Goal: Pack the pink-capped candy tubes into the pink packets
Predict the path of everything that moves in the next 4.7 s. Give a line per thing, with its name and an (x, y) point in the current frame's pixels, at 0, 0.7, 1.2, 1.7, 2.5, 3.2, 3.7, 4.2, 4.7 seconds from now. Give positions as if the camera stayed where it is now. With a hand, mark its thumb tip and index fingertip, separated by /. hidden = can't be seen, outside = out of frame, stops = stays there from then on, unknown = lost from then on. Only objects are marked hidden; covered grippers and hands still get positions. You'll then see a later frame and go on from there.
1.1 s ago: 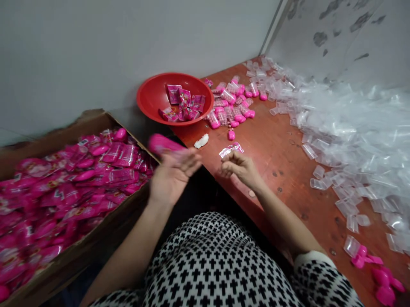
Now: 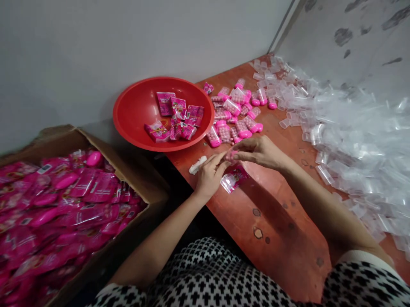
clear candy tube: (229, 157) (221, 158) (222, 157) (224, 159) (225, 161) (228, 163) (224, 158) (239, 173) (361, 292)
left hand: (231, 163)/(231, 152) (222, 164)/(219, 158) (224, 164)/(221, 161) (227, 166)/(223, 161) (229, 168)/(227, 161) (229, 170)/(229, 163) (225, 163)/(224, 156) (248, 181)/(246, 170) outside
right hand: (234, 156)/(234, 156) (235, 147)/(228, 139) (237, 153)/(229, 150) (240, 144)/(236, 145) (233, 159)/(227, 159) (237, 160)/(231, 158) (230, 140)/(229, 141) (255, 173)/(250, 171) outside

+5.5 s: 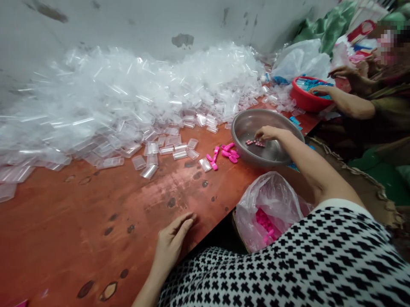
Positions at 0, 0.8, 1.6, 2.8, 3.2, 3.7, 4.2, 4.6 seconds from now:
clear candy tube: hidden (246, 127) (174, 194) (188, 201) (168, 212) (88, 292) outside outside
left hand: (193, 220)/(194, 215) (190, 222)/(191, 217) (178, 206)/(181, 191) (190, 206)/(189, 200) (169, 222)/(169, 209) (87, 304)/(104, 278) outside outside
right hand: (263, 141)/(256, 140) (247, 125)/(245, 121) (175, 195)/(175, 182) unknown

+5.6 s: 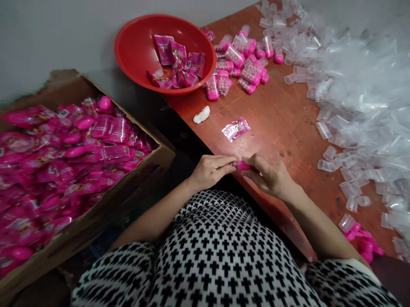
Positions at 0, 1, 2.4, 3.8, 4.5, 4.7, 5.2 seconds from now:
clear candy tube: (235, 165) (234, 160) (232, 163) (268, 139) stops
pink tube cap: (243, 165) (242, 159) (240, 161) (267, 132) stops
pink printed packet: (236, 129) (236, 129) (236, 129) (236, 129) (234, 140) (233, 140) (237, 138)
left hand: (238, 168)/(242, 164) (236, 165)/(240, 160) (236, 164)/(238, 158) (218, 124)/(216, 112) (232, 146)/(235, 137) (232, 142)/(236, 136) (237, 140)/(237, 143)
right hand: (245, 171)/(241, 165) (243, 166)/(236, 154) (240, 168)/(236, 149) (244, 146)/(240, 141) (246, 153)/(241, 149) (245, 146)/(243, 141) (242, 139)/(247, 129)

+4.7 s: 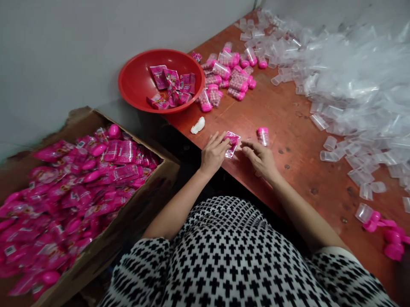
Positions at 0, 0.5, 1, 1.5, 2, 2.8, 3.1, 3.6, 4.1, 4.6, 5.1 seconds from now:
clear candy tube: (263, 139) (263, 139) (262, 141) (260, 143) (241, 158) (245, 155) (245, 154) (246, 156) (247, 157) (245, 163) (248, 159)
pink tube cap: (263, 131) (263, 131) (260, 133) (258, 135) (239, 150) (245, 148) (244, 146) (245, 148) (246, 150) (242, 153) (250, 149)
pink printed packet: (231, 144) (236, 142) (223, 144) (222, 145) (232, 141) (243, 136) (244, 138) (246, 139) (244, 141) (240, 141) (251, 141)
left hand: (230, 147)/(233, 140) (232, 144)/(234, 146) (222, 147)/(218, 150) (222, 137)/(221, 141) (232, 137)/(233, 142) (252, 144)/(246, 148) (252, 144)/(247, 151) (251, 149)/(249, 154) (250, 146)/(246, 153) (243, 144)/(245, 148) (243, 151)/(243, 150)
right hand: (242, 148)/(239, 144) (237, 142)/(241, 132) (246, 138)/(250, 132) (256, 143)/(262, 145) (241, 159)/(244, 159) (245, 158)/(249, 158) (245, 157)/(249, 157) (246, 158)/(250, 159) (245, 159)/(250, 160) (248, 157)/(242, 163) (253, 155)/(245, 160)

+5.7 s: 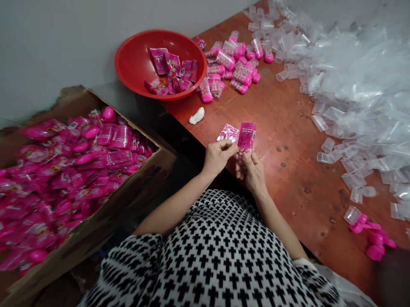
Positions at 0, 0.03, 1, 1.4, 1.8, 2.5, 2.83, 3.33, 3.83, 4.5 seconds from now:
clear candy tube: (243, 155) (243, 155) (242, 155) (240, 156) (237, 155) (236, 155) (234, 156) (234, 154) hidden hidden
pink printed packet: (247, 137) (247, 137) (245, 137) (239, 139) (237, 138) (230, 137) (229, 138) (228, 139) (199, 141) hidden
left hand: (237, 146)/(238, 150) (237, 146)/(238, 150) (234, 147)/(236, 151) (232, 152)/(234, 158) (231, 145)/(232, 151) (238, 146)/(235, 153) (235, 147)/(234, 153) (238, 150)/(236, 157) (196, 150)/(206, 150) (145, 148)/(144, 141)
right hand: (245, 153)/(240, 156) (245, 153)/(239, 156) (243, 153)/(240, 160) (242, 153)/(238, 160) (240, 153)/(234, 159) (238, 158)/(238, 158) (236, 160)/(237, 160) (235, 163)/(239, 161) (219, 161)/(227, 154) (211, 148)/(215, 147)

